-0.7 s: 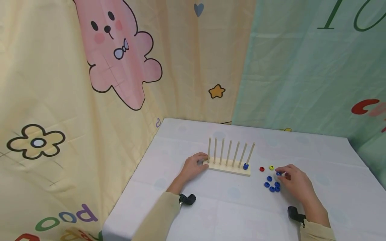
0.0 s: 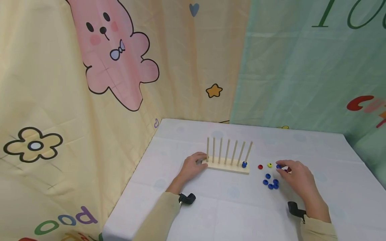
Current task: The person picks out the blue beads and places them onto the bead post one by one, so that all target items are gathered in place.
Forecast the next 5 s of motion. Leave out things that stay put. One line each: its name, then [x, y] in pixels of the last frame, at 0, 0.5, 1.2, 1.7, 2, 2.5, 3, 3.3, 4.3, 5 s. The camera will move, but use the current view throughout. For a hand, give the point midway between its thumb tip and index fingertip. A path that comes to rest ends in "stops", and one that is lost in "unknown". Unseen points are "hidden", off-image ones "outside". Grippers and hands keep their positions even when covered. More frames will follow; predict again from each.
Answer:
blue bead: [279, 167] [276, 163] [271, 158] [268, 152] [266, 149] [262, 145] [260, 142] [258, 141] [252, 141] [251, 142]
right hand: [277, 169] [274, 165] [269, 160] [266, 154] [263, 151] [260, 146] [258, 143] [256, 142] [250, 142] [249, 144]

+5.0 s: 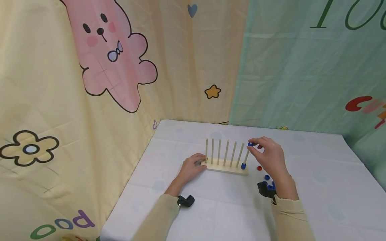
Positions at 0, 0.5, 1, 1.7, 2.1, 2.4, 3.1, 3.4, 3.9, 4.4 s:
blue bead: [250, 144] [250, 145] [250, 147] [250, 148] [249, 149] [249, 150] [248, 153] [248, 154] [247, 155] [246, 157]
right hand: [248, 145] [248, 146] [248, 148] [247, 149] [247, 150] [247, 152] [246, 154] [245, 155] stops

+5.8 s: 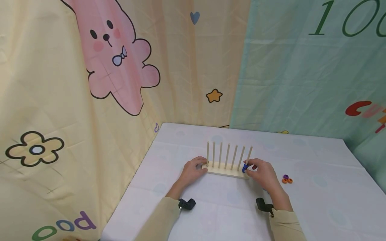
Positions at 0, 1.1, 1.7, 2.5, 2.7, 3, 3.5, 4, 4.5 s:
right hand: [244, 168] [245, 168] [253, 169] [263, 182] [263, 184] [263, 187] [263, 189] [264, 187] [264, 184]

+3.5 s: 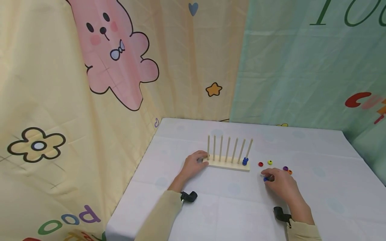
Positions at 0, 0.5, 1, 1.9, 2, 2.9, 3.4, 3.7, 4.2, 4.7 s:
blue bead: [266, 179] [266, 177] [267, 174] [267, 167] [266, 166] [266, 157] [265, 152] [264, 149] [261, 143] [257, 140]
right hand: [263, 180] [264, 179] [264, 176] [263, 169] [263, 169] [263, 159] [262, 154] [261, 151] [257, 145] [253, 141]

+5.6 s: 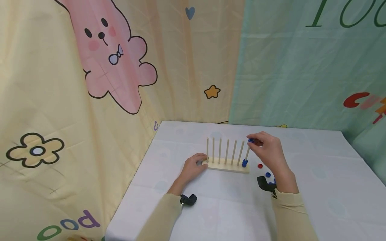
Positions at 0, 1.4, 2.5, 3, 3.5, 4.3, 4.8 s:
blue bead: [251, 141] [250, 143] [250, 147] [249, 149] [248, 152] [247, 155] [246, 157]
right hand: [248, 141] [247, 145] [246, 149] [246, 151] [245, 153] [244, 156] [244, 158]

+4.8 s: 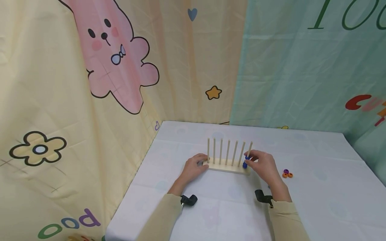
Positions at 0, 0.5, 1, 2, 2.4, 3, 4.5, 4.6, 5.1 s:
right hand: [245, 159] [244, 161] [243, 161] [252, 159] [260, 161] [267, 171] [267, 178] stops

